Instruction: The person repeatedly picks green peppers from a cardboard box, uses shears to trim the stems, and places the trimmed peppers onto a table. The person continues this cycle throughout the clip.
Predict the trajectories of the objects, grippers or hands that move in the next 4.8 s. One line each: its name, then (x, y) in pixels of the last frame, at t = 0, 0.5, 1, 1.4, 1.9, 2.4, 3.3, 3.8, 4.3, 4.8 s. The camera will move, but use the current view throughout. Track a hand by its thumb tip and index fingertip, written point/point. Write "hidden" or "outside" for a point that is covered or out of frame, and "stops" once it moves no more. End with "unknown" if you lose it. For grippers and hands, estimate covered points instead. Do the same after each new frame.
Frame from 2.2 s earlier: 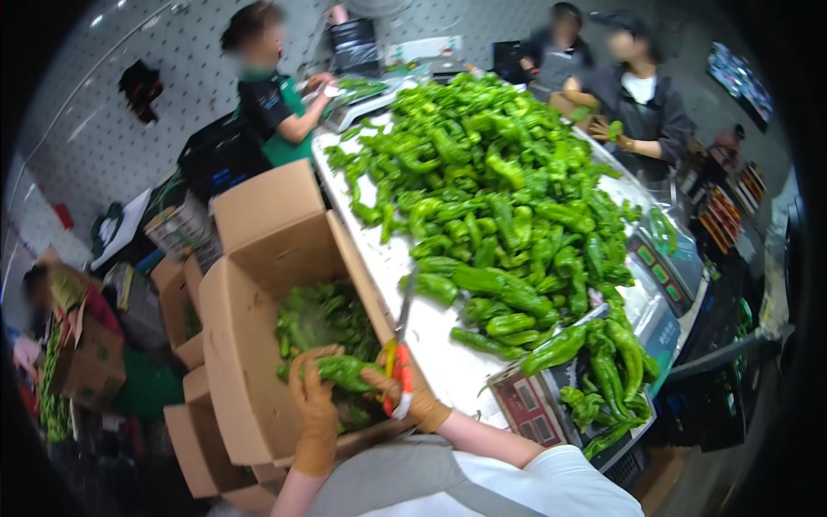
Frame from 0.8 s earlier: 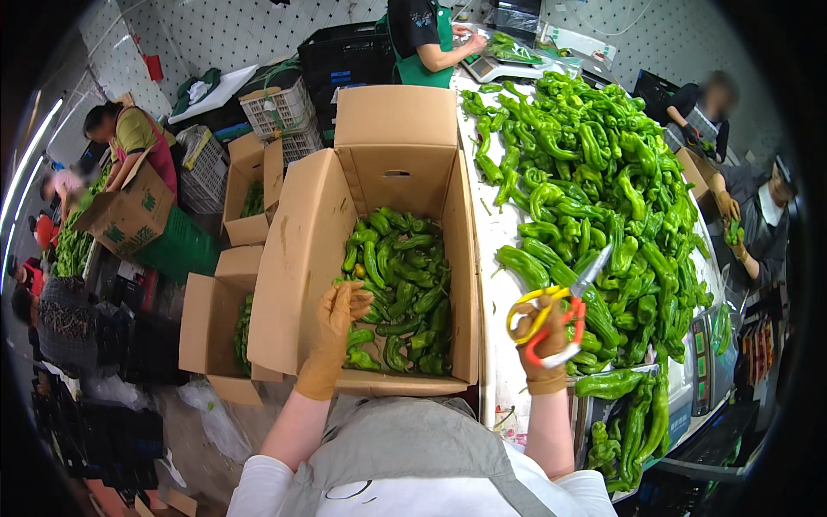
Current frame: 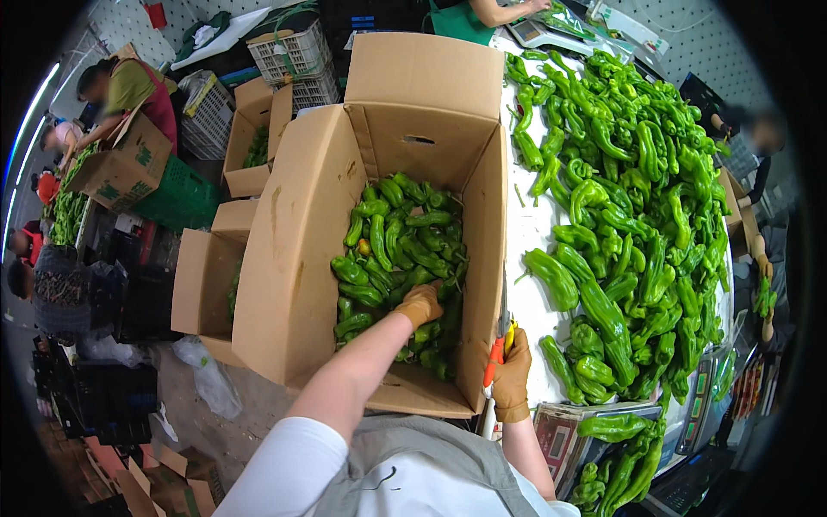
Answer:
shears with yellow and orange handles: (500, 339) (505, 337) (503, 338) (501, 338) (495, 359) (464, 382) (456, 396) (492, 381) (499, 366) (509, 355)
thick blocky green pepper: hidden hidden hidden hidden (374, 306) (324, 383) (352, 369) (380, 364) (344, 359) (336, 370)
curved green pepper: hidden hidden hidden hidden (430, 310) (390, 382) (383, 388) (430, 383) (424, 368) (418, 363)
left hand: (437, 308)/(437, 278) (395, 291)/(393, 288) (384, 340)/(365, 304) (393, 363)/(385, 349) (407, 345)/(414, 306) (350, 385)/(354, 369) (349, 374)/(356, 363) (385, 382)/(391, 366) (404, 383)/(405, 340) (408, 380)/(404, 341)
right hand: (479, 343)/(496, 338) (478, 349)/(498, 343) (480, 351)/(496, 342) (479, 345)/(496, 341) (473, 374)/(494, 361) (458, 415)/(483, 368) (455, 414)/(487, 379) (456, 395)/(476, 383) (443, 387)/(476, 361) (460, 372)/(473, 360)

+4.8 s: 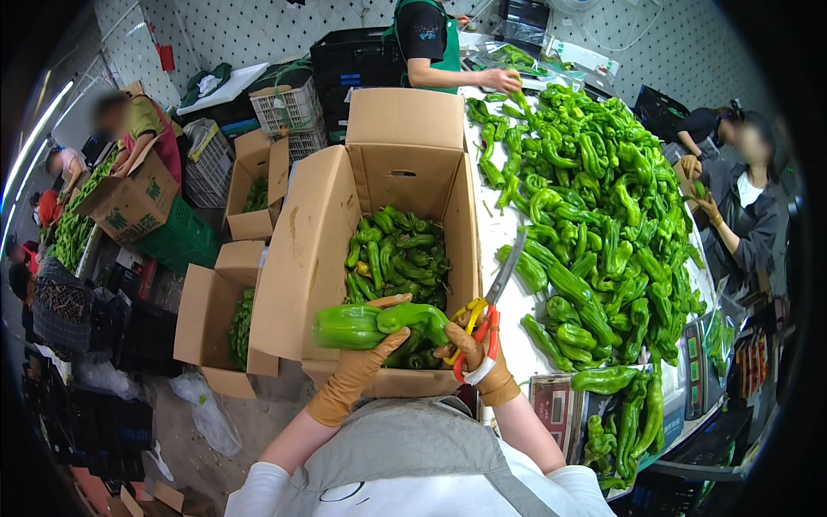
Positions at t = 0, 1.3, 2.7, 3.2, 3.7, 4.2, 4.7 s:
shears with yellow and orange handles: (488, 308) (545, 304) (485, 313) (532, 302) (506, 320) (499, 313) (473, 304)
thick blocky green pepper: (350, 327) (355, 313) (441, 333) hidden hidden hidden hidden
curved green pepper: (416, 319) (583, 232) hidden hidden hidden hidden hidden
long straight green pepper: hidden hidden hidden hidden hidden (432, 263) (409, 253)
left hand: (410, 330)/(403, 299) (393, 326)/(393, 325) (418, 314)/(430, 312) (362, 291)/(360, 294) (379, 297)/(374, 305) (434, 277)/(431, 259) (403, 262)/(402, 247)
right hand: (451, 325)/(460, 319) (552, 298)/(531, 296) (466, 325)/(462, 318) (521, 300)/(512, 301) (475, 328)/(491, 315) (473, 323)/(486, 318) (460, 322)/(493, 304)

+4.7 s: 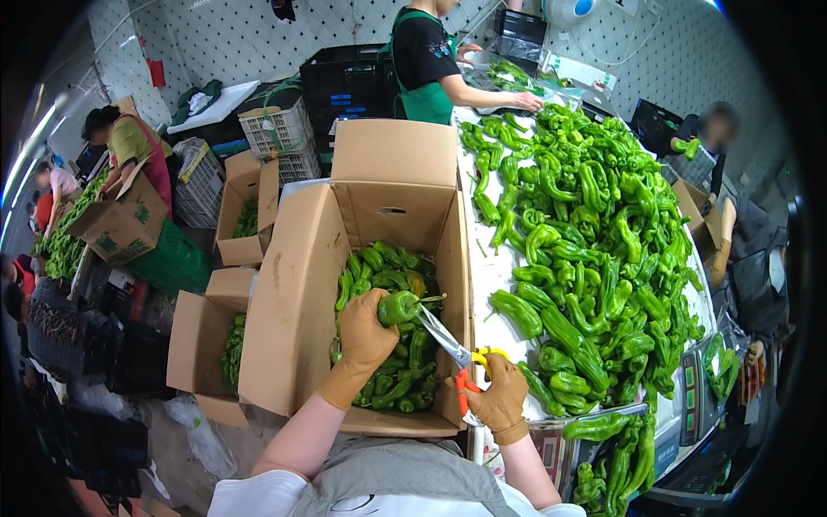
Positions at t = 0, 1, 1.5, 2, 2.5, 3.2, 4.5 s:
shears with yellow and orange handles: (464, 361) (442, 385) (480, 371) (495, 373) (500, 371) (510, 378) (533, 388)
long straight green pepper: (398, 308) (375, 329) (388, 353) (393, 353) (395, 351) (401, 355) (416, 359)
left hand: (391, 317)/(390, 303) (363, 358)/(359, 333) (389, 376)/(385, 351) (365, 354)/(367, 339) (367, 355)/(364, 332) (378, 351)/(371, 333) (408, 378)/(386, 340)
right hand: (451, 379)/(485, 360) (429, 404)/(456, 400) (439, 390)/(453, 378) (445, 387)/(466, 375) (450, 385)/(469, 375) (453, 388)/(474, 374) (463, 392)/(499, 376)

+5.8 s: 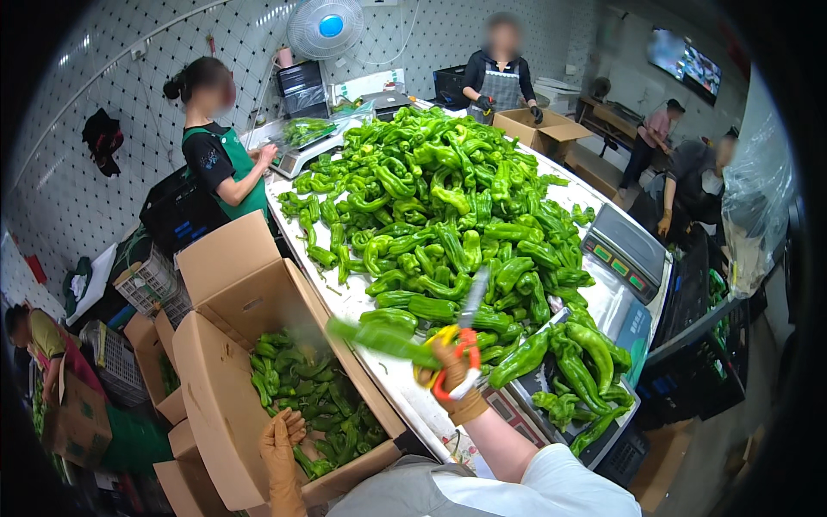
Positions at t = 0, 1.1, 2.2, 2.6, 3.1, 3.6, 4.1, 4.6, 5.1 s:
shears with yellow and orange handles: (460, 333) (421, 391) hidden hidden (431, 414) (431, 414) (431, 414) (431, 414) (419, 404)
large open cardboard box: (287, 375) (287, 375) (288, 375) (287, 375) (250, 376) (220, 335) (281, 371) (269, 365) (257, 352)
long straight green pepper: (382, 341) (433, 266) hidden hidden hidden hidden hidden hidden hidden
left hand: (279, 419)/(289, 411) (373, 466)/(374, 451) (263, 460)/(232, 448) (260, 464)/(245, 444) (238, 504)/(217, 478) (199, 467)/(179, 443) (250, 447)/(232, 424) (238, 431)/(221, 408) (243, 410)/(236, 390)
right hand: (436, 346)/(431, 346) (427, 409)/(435, 402) (371, 387)/(377, 369) (372, 387)/(372, 374) (351, 446)/(347, 425) (327, 421)/(327, 396) (366, 380)/(370, 362) (346, 365)/(358, 346) (428, 399)/(435, 388)

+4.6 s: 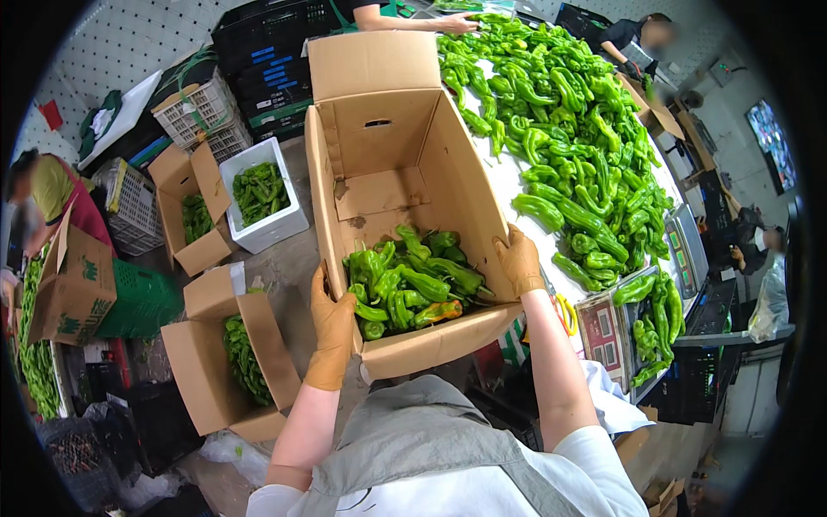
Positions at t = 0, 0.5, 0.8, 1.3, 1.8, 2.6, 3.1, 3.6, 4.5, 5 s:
shears with yellow and orange handles: (563, 313) (552, 300) (544, 300) (556, 277) (524, 251) (566, 198) (569, 199) (571, 206) (564, 204) (573, 216)
large open cardboard box: (403, 220) (397, 199) stops
large tapered green pepper: hidden hidden hidden (463, 224) (448, 229) (481, 226) (493, 233) (493, 234) hidden hidden
left hand: (350, 297)/(327, 264) (392, 272)/(390, 243) (445, 299)/(453, 283) (484, 237)/(466, 217) (463, 241)/(453, 216) (461, 219)/(448, 198) (476, 223)/(464, 203) (488, 235)/(468, 205) (428, 290)/(416, 278) (412, 295)/(408, 281)
right hand: (495, 242)/(508, 226) (549, 298)/(554, 289) (547, 331)/(555, 315) (539, 293)/(552, 282) (514, 277)/(532, 256) (518, 225)/(525, 215) (530, 218)/(530, 218) (526, 230)/(531, 225) (534, 220)/(530, 224) (541, 232)/(542, 237)

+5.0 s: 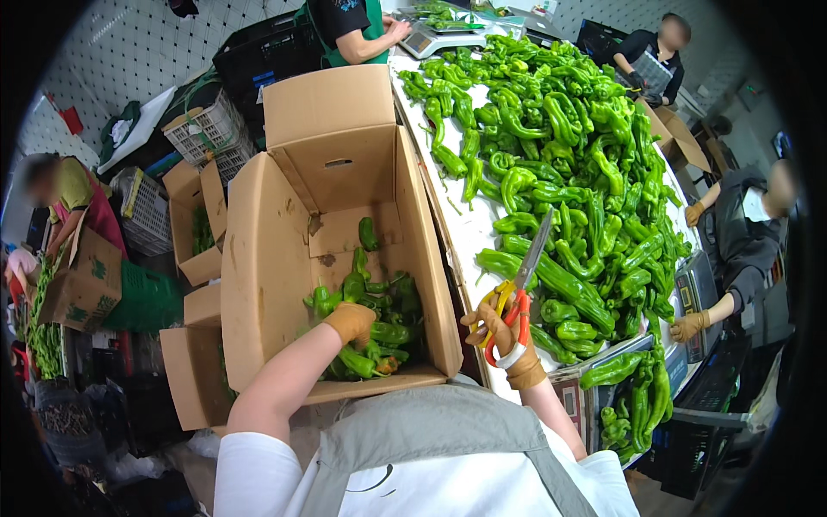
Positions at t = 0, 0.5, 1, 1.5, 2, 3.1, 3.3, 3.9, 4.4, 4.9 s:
shears with yellow and orange handles: (516, 295) (467, 319) (464, 325) (475, 327) (469, 323) (469, 312) (475, 315) (481, 317) (502, 321) (482, 332)
long-stemmed green pepper: hidden (362, 307) (356, 322) (360, 344) (359, 338) hidden hidden hidden hidden hidden
left hand: (362, 343)/(365, 327) (355, 335)/(350, 317) (333, 338)/(330, 322) (336, 353)/(339, 333) (343, 353)/(346, 334) (365, 330)/(370, 305) (360, 345)/(383, 316) (384, 346)/(398, 318) (324, 272)/(324, 250) (336, 362)/(343, 343)
right hand: (485, 305)/(488, 308) (457, 350)/(480, 315) (466, 355)/(492, 320) (480, 338)/(499, 302) (474, 343)/(504, 317) (455, 330)/(460, 320) (463, 334)/(468, 324) (462, 334)/(472, 325) (480, 337)/(489, 334) (465, 348)/(475, 338)

